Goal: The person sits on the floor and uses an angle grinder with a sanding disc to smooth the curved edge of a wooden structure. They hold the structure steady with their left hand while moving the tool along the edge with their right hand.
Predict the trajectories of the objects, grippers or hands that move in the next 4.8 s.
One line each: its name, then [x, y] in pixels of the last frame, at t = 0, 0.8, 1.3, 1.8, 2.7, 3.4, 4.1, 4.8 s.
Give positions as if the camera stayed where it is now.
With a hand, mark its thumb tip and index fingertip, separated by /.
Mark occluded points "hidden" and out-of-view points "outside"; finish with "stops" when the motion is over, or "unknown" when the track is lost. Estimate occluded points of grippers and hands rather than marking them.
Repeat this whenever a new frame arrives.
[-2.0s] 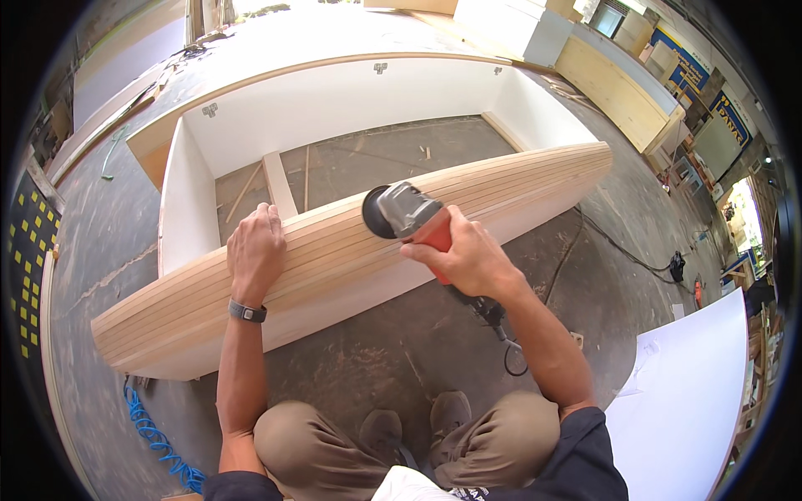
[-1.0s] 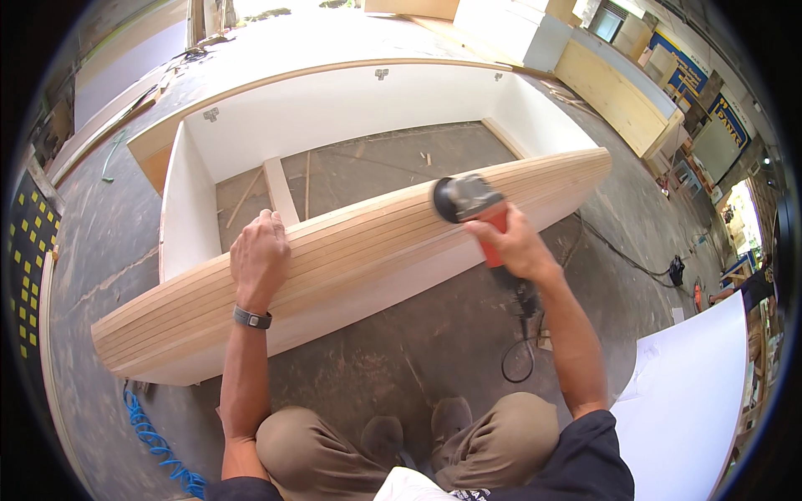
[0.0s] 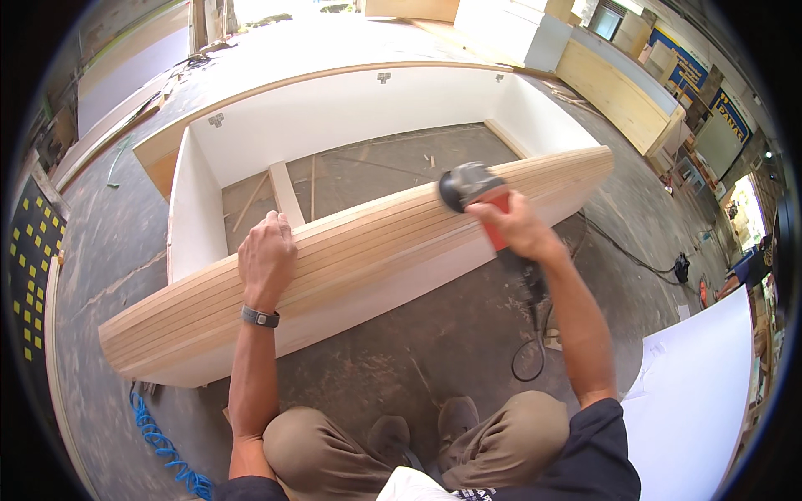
red and grey angle grinder with sanding disc: [494, 214] [440, 229] [471, 202] [508, 190] [449, 199] [568, 231] [532, 338] [510, 329]
left hand: [282, 214]/[280, 233] [279, 213]/[275, 232] [282, 212]/[278, 230] [282, 210]/[279, 231] [269, 210]/[270, 231] [328, 230]/[315, 197] [464, 230]/[459, 185] [451, 253]/[480, 234]
right hand: [470, 207]/[479, 207] [415, 235]/[450, 214] [445, 200]/[456, 200] [483, 180]/[490, 185] [423, 198]/[443, 196] [572, 209]/[559, 213] [538, 336]/[523, 330] [514, 329]/[495, 325]

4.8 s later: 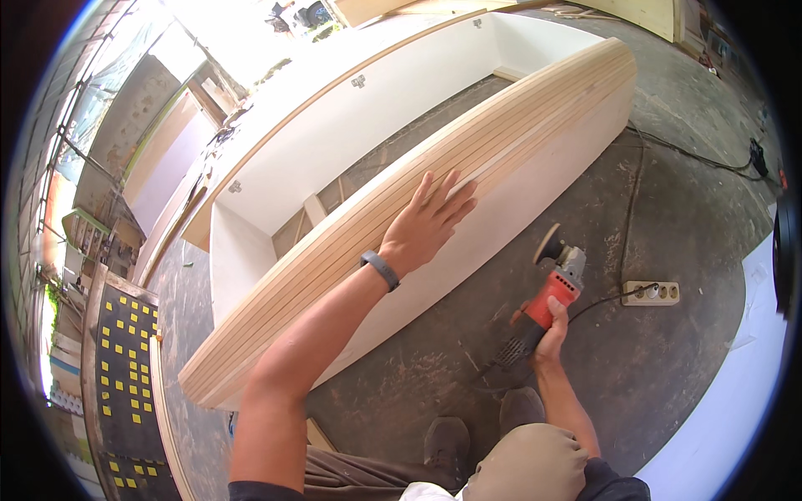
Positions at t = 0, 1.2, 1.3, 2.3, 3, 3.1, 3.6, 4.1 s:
red and grey angle grinder with sanding disc: [551, 298] [488, 255] [492, 251] [466, 271] [473, 268] [436, 293] [487, 255] [451, 279]
left hand: [450, 232]/[472, 200] [343, 286]/[304, 225] [343, 287]/[304, 224] [334, 274]/[304, 223] [308, 251]/[297, 232] [300, 251]/[291, 238] [295, 250]/[295, 252] [287, 251]/[291, 257]
right hand: [553, 298]/[535, 296] [469, 267]/[479, 248] [478, 258]/[489, 240] [445, 290]/[460, 259] [450, 288]/[466, 258] [428, 310]/[443, 271] [462, 276]/[475, 251] [437, 298]/[455, 263]

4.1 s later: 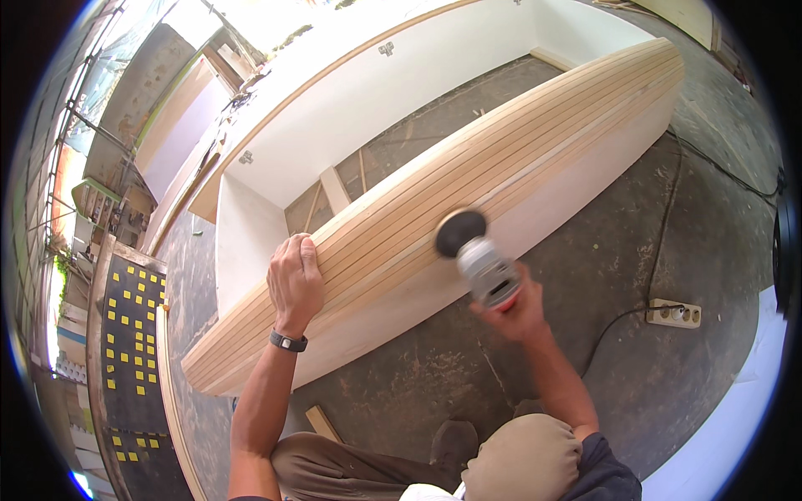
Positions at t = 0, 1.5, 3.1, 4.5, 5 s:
red and grey angle grinder with sanding disc: [493, 282] [532, 255] [538, 245] [547, 236] [459, 296]
right hand: [475, 303]/[497, 263] [506, 272]/[527, 245] [509, 267]/[529, 242] [522, 253]/[541, 229] [445, 322]/[474, 276]

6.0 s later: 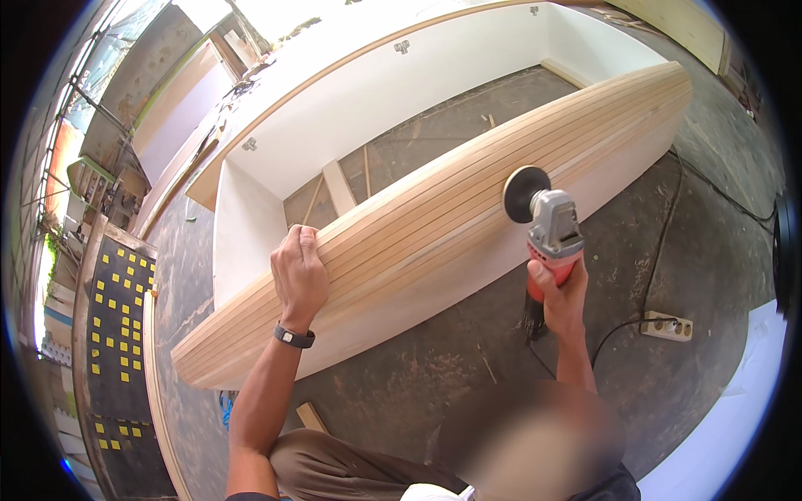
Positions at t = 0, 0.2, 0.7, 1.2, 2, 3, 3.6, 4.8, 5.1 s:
red and grey angle grinder with sanding disc: [553, 247] [516, 267] [546, 249] [463, 298] [506, 262] [579, 218] [579, 210] [511, 194] [561, 151]
left hand: [303, 227]/[313, 239] [304, 225]/[314, 236] [304, 227]/[314, 239] [303, 228]/[313, 238] [307, 228]/[318, 240] [326, 222]/[334, 238] [324, 222]/[333, 236] stops
right hand: [524, 266]/[544, 244] [491, 291]/[515, 262] [520, 269]/[540, 246] [451, 326]/[480, 279] [485, 293]/[515, 255] [565, 221]/[569, 208] [558, 213]/[565, 202] [478, 201]/[505, 185] [529, 140]/[542, 149]

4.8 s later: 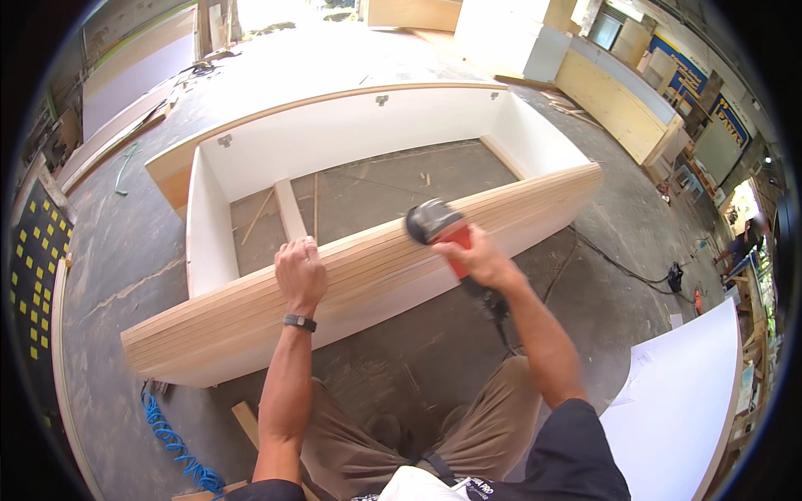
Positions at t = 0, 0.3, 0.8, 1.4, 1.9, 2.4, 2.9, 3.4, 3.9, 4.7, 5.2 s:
red and grey angle grinder with sanding disc: [456, 244] [492, 223] [469, 219] [426, 237] [492, 221] [466, 259] [409, 324] [367, 335] [383, 330] [364, 333] [371, 329]
left hand: [310, 237]/[311, 250] [311, 236]/[311, 247] [304, 238]/[309, 249] [298, 236]/[304, 250] [302, 233]/[307, 246] [301, 235]/[305, 246] [244, 261]/[245, 274] [242, 266]/[241, 278] [241, 265]/[241, 278] stops
right hand: [438, 246]/[450, 237] [475, 214]/[478, 218] [449, 216]/[457, 221] [409, 236]/[421, 233] [472, 215]/[478, 218] [445, 268]/[458, 252] [386, 334]/[407, 321] [354, 346]/[379, 321] [366, 339]/[385, 321] [358, 340]/[382, 317] [356, 344]/[384, 316]

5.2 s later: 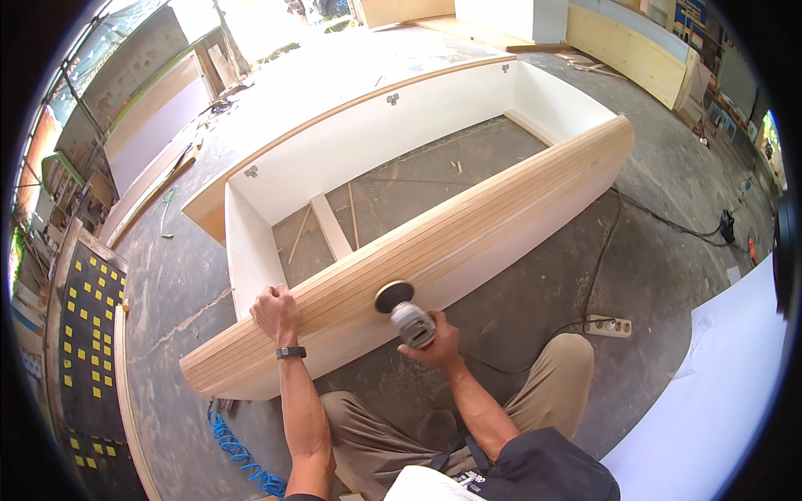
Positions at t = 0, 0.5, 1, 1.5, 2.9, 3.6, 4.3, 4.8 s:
red and grey angle grinder with sanding disc: [415, 327] [447, 310] [462, 297] [420, 326] [436, 319] [408, 328] [407, 320] [434, 295]
right hand: [402, 343]/[427, 313] [425, 325]/[446, 307] [441, 310]/[462, 295] [404, 341]/[427, 314] [420, 334]/[435, 308] [397, 340]/[424, 316] [393, 336]/[424, 317] [415, 309]/[443, 301]

